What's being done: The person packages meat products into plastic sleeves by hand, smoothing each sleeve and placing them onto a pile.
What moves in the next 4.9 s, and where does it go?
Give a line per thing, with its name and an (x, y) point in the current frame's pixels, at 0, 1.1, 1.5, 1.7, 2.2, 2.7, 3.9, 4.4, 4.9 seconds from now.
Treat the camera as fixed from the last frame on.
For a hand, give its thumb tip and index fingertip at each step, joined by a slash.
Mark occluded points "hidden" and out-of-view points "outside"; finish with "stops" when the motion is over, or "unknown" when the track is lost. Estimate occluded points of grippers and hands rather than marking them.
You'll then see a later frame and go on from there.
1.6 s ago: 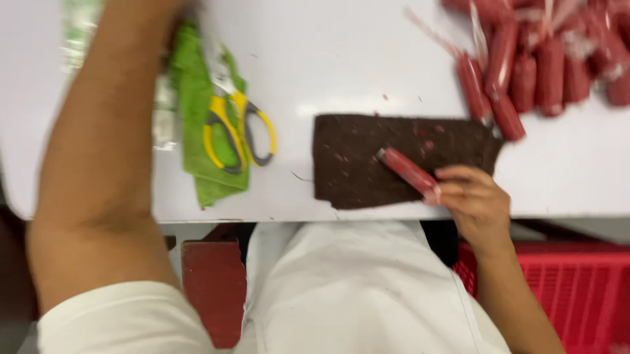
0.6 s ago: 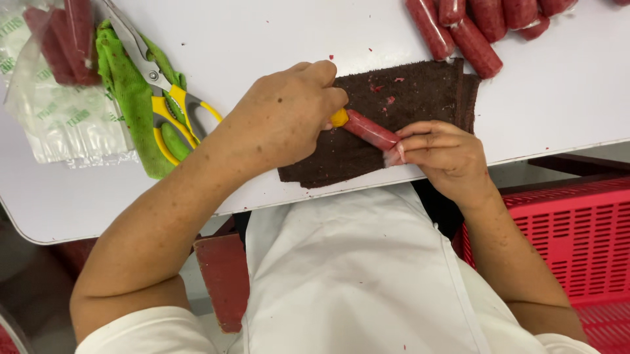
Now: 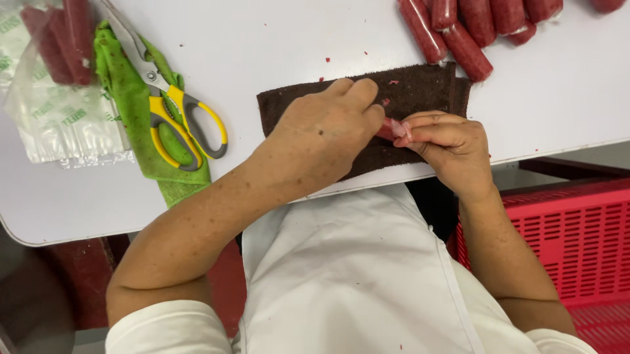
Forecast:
red sausage in plastic sleeve: (387, 129) (344, 102) (432, 51) outside hidden hidden hidden hidden hidden
red sausage in plastic sleeve: hidden hidden hidden hidden (353, 70) (352, 162) (324, 112) (337, 151) (355, 112)
left hand: (346, 125)/(363, 122) (347, 104)/(356, 91) outside outside (391, 25)/(392, 33) (335, 75)/(356, 133) (348, 155)/(350, 170) (362, 179)/(335, 140) (365, 108)/(371, 97)
right hand: (401, 142)/(400, 139) (335, 103)/(348, 86) (411, 1)/(402, 14) outside outside (367, 119)/(362, 134) (334, 140)/(336, 136) (349, 155)/(337, 151) (345, 105)/(355, 79)

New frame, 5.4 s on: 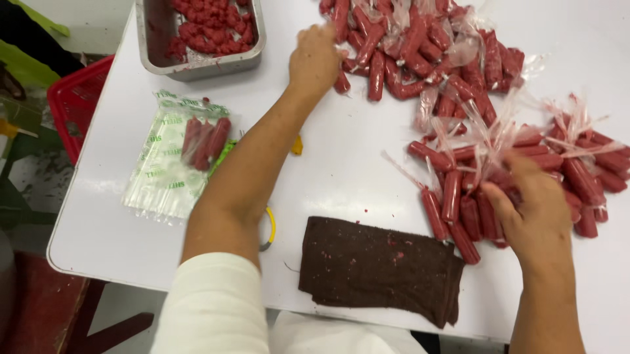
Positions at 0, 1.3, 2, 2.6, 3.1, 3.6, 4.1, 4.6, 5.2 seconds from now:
red sausage in plastic sleeve: hidden (356, 296) outside (367, 268) (365, 250) (375, 262) hidden hidden hidden
red sausage in plastic sleeve: (340, 79) (340, 79) (340, 79) (340, 79) (340, 79) (340, 79) (347, 114) (361, 250) (312, 243)
left hand: (341, 57)/(345, 56) (318, 322)/(321, 320) (345, 339)/(347, 336) (367, 261)/(352, 268) (382, 275)/(365, 234) (364, 204)/(364, 209) (347, 114)/(353, 97) (370, 255)/(375, 241) (338, 270)/(335, 219)
right hand: (486, 187)/(501, 159) (362, 288)/(362, 292) outside (373, 273)/(369, 279) (373, 237)/(378, 235) (375, 238)/(366, 248) (427, 195)/(415, 181) (412, 214)/(427, 181) (338, 233)/(334, 239)

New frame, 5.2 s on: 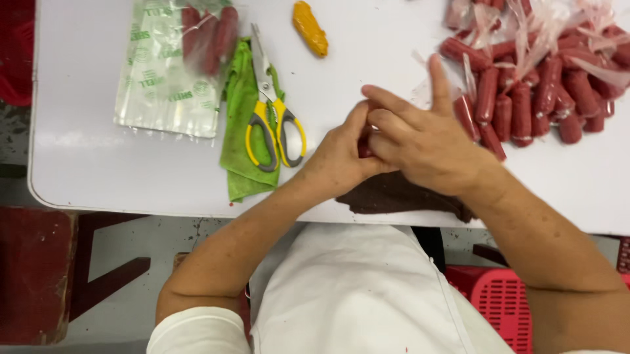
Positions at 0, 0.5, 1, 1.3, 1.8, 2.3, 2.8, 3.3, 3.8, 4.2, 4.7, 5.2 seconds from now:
red sausage in plastic sleeve: (365, 146) (322, 68) (254, 2) (332, 51) (379, 192) (407, 185) (429, 168) (423, 148) (415, 162) (514, 52) hidden hidden
red sausage in plastic sleeve: hidden hidden hidden hidden hidden hidden hidden hidden hidden hidden (439, 116) (453, 212)
left hand: (398, 169)/(387, 119) (346, 96)/(358, 58) (268, 9)/(269, 2) (320, 22)/(329, 15) (350, 173)/(375, 200) (422, 183)/(421, 188) (406, 172)/(410, 162) (426, 171)/(414, 142) (409, 122)/(424, 125) outside (455, 131)/(458, 76) (423, 213)/(412, 216)
right hand: (390, 133)/(381, 142) (348, 65)/(351, 71) outside (348, 81)/(325, 99) (387, 191)/(375, 189) (447, 181)/(446, 185) (426, 168)/(422, 181) (414, 147)/(416, 140) (413, 137)/(404, 142) (493, 109)/(501, 80) (460, 103)/(431, 105) (438, 189)/(433, 205)

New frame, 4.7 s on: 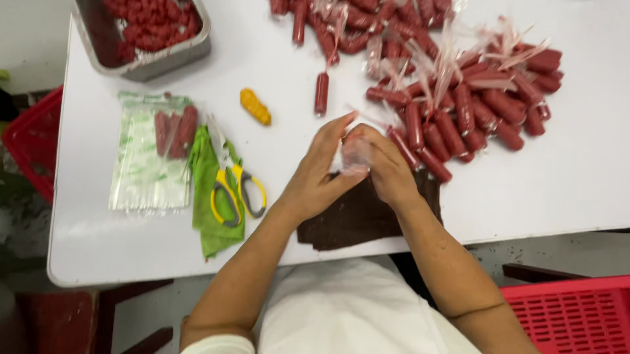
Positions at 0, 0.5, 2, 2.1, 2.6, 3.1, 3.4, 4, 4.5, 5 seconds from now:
red sausage in plastic sleeve: (354, 152) (357, 234) (362, 186) (355, 185) (378, 157) hidden hidden hidden hidden hidden
red sausage in plastic sleeve: hidden hidden hidden hidden hidden (351, 85) (340, 161) (351, 206) (337, 267) (368, 218)
left hand: (365, 163)/(357, 119) (285, 238)/(310, 242) (374, 202)/(354, 179) (368, 190)/(350, 167) (357, 80)/(358, 82) (355, 96)/(356, 80) (338, 141)/(348, 137) (259, 270)/(281, 228) (344, 244)/(353, 243) (363, 199)/(353, 194)
right hand: (369, 139)/(352, 144) (358, 215)/(361, 230) (357, 173)/(358, 168) (354, 171)/(364, 161) (376, 127)/(369, 140) (387, 74)/(370, 62) (344, 151)/(335, 159) (335, 243)/(335, 240) (366, 250)/(364, 251) (367, 210)/(364, 212)

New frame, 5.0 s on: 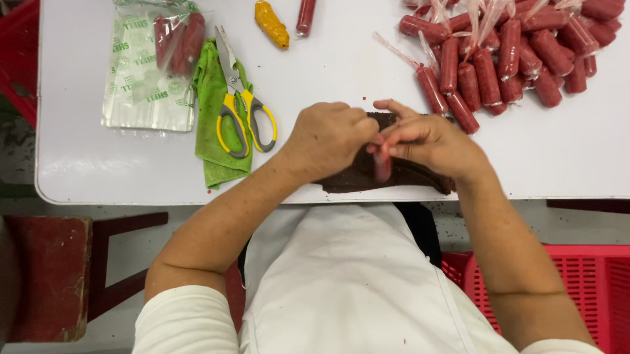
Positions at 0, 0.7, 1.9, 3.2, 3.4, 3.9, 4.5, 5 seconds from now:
red sausage in plastic sleeve: (382, 162) (375, 148) hidden hidden hidden hidden hidden hidden
red sausage in plastic sleeve: outside outside (362, 95) (349, 139) (380, 117) (387, 149) (390, 145) hidden
left hand: (381, 138)/(369, 134) (392, 122)/(397, 112) (369, 79)/(355, 41) (378, 151)/(379, 167) (376, 124)/(373, 142) (393, 150)/(376, 134) (409, 98)/(419, 109) outside
right hand: (381, 156)/(377, 157) (382, 129)/(398, 116) (371, 53)/(360, 72) (382, 134)/(382, 132) (383, 128)/(381, 126) (385, 141)/(377, 132) (387, 124)/(385, 128) outside

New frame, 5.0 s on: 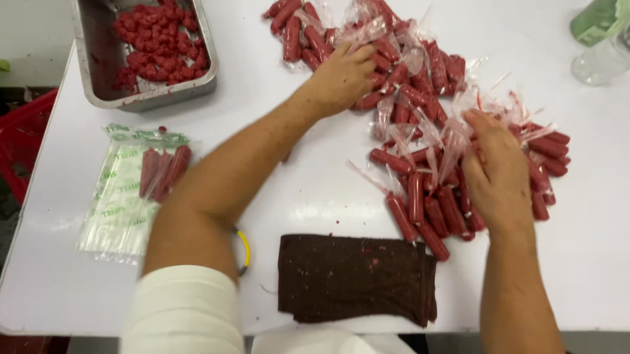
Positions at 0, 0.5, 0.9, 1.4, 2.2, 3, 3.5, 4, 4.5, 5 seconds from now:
red sausage in plastic sleeve: hidden (352, 228) (329, 290) (323, 267) (340, 277) (348, 252) (483, 138) hidden hidden hidden
red sausage in plastic sleeve: hidden hidden hidden hidden hidden hidden hidden (404, 211) (354, 276) (317, 314)
left hand: (362, 100)/(373, 92) (321, 200)/(305, 211) (306, 345)/(320, 348) (346, 285)/(353, 303) (338, 273)/(330, 249) (358, 247)/(364, 247) (354, 131)/(364, 113) (393, 143)/(386, 155) (273, 302)/(301, 292) (331, 304)/(342, 305)
right hand: (468, 147)/(463, 108) (365, 229)/(365, 241) (315, 326)/(311, 322) (349, 275)/(349, 271) (341, 268)/(338, 263) (346, 241)/(341, 228) (476, 129)/(482, 124) (418, 167)/(417, 179) (345, 281)/(344, 288) (350, 306)/(351, 301)

